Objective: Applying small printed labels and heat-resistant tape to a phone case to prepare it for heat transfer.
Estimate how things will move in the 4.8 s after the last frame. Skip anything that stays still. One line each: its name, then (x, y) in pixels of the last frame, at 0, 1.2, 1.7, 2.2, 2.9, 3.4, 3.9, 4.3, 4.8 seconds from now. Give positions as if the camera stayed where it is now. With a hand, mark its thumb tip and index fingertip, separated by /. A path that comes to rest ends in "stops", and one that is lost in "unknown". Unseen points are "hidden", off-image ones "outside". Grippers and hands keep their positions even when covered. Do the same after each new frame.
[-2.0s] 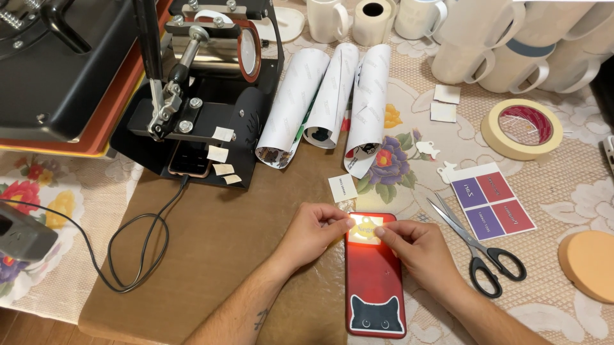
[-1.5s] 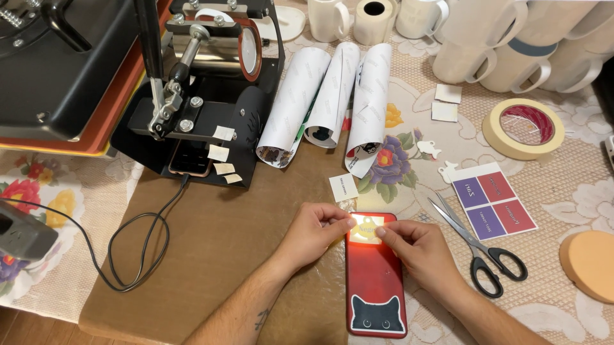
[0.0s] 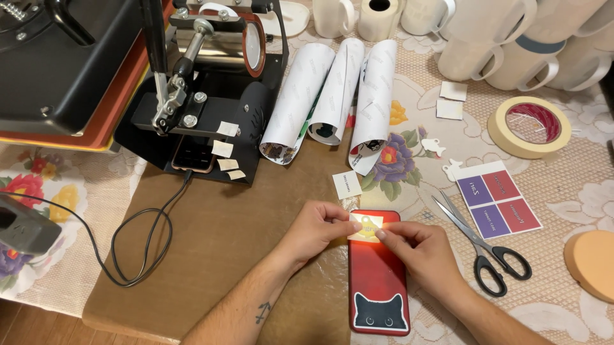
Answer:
left hand: (363, 225)/(347, 235) (359, 224)/(358, 229) (362, 227)/(358, 234) (360, 227)/(357, 233) (359, 227)/(356, 235) (358, 228)/(355, 234) (359, 227)/(358, 235) (364, 224)/(361, 228) (364, 227)/(361, 228)

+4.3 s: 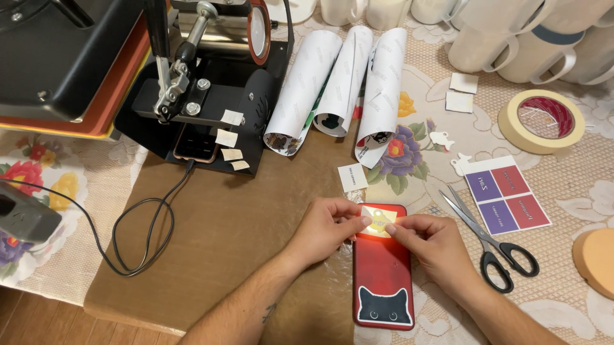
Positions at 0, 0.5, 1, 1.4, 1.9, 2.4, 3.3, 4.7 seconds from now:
left hand: (371, 218)/(367, 222) (370, 221)/(367, 222) (352, 198)/(355, 208) (365, 225)/(365, 226) (375, 222)/(364, 230) (373, 221)/(365, 228) (354, 200)/(359, 206) (372, 231)/(363, 239)
right hand: (390, 228)/(385, 232) (389, 228)/(383, 231) (394, 224)/(390, 228) (394, 224)/(390, 227) (395, 223)/(388, 226) (393, 227)/(386, 228) (395, 225)/(391, 224) (363, 182)/(347, 180)

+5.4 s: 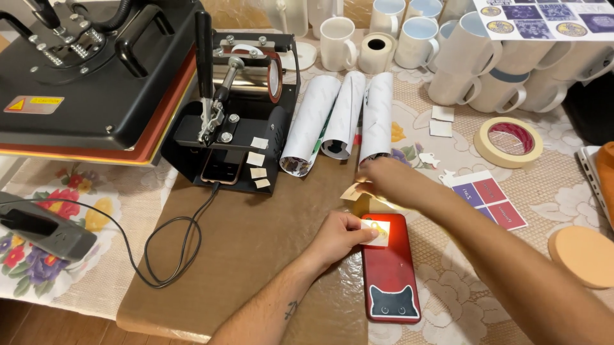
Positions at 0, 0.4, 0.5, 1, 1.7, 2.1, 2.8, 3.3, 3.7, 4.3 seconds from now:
white square label with black text: (353, 192) (387, 207) (389, 210) (379, 223) (373, 224) (373, 223) (376, 224) (377, 223) (381, 223) (384, 231)
left hand: (376, 236)/(372, 237) (372, 231)/(371, 229) (373, 228)/(372, 226) (369, 225)/(366, 229) (371, 224)/(370, 229) (373, 223)/(366, 234) (376, 225)/(367, 237) (380, 226)/(361, 226) (379, 227)/(378, 226) (378, 237)/(374, 250)
right hand: (360, 190)/(360, 190) (405, 210)/(393, 218) (404, 210)/(393, 223) (389, 219)/(383, 220) (393, 219)/(383, 226) (385, 231)/(380, 223) (385, 230)/(382, 223) (385, 232)/(385, 225) (391, 228)/(390, 222) (392, 226)/(392, 239)

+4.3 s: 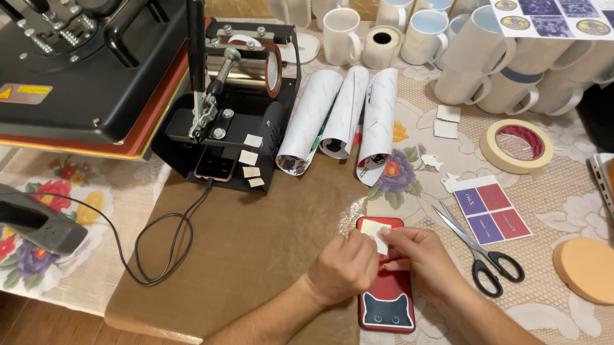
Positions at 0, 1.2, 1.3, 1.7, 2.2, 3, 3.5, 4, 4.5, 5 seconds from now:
small paper label with fish-shaped tag: (375, 236) (365, 225) (370, 230) (372, 233) (371, 236) (372, 239) (372, 237) (377, 238) (378, 230) (375, 232)
white square label with black text: (375, 236) (365, 225) (370, 230) (372, 233) (371, 236) (372, 239) (372, 237) (377, 238) (378, 230) (375, 232)
left hand: (367, 244)/(363, 256) (358, 224)/(357, 223) (361, 227)/(362, 225) (358, 227)/(366, 230) (360, 233)/(365, 234) (361, 236)/(367, 237) (357, 224)/(362, 240) (364, 236)/(368, 233) (367, 227)/(369, 225) (368, 229)/(370, 229)
right hand: (384, 231)/(385, 244) (373, 234)/(374, 231) (374, 237)/(373, 238) (376, 238)/(377, 245) (376, 240)/(376, 247) (376, 244)/(377, 253) (376, 241)/(382, 254) (380, 245)/(382, 250) (381, 236)/(381, 238) (380, 239)/(380, 241)

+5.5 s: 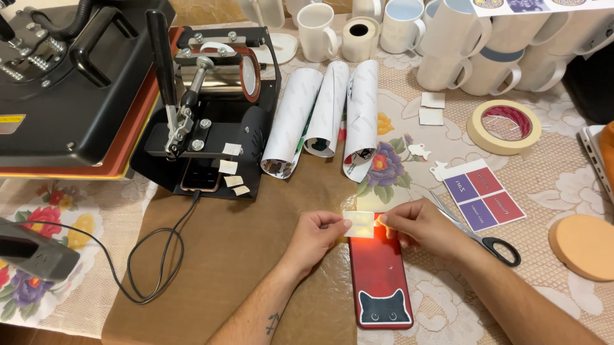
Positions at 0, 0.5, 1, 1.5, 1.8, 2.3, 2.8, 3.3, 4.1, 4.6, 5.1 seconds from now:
right hand: (383, 219)/(383, 232) (375, 230)/(371, 230) (373, 232)/(370, 232) (373, 231)/(373, 233) (374, 230)/(376, 233) (375, 230)/(377, 234) (375, 232)/(377, 236) (375, 236)/(376, 238) (372, 232)/(373, 236) stops

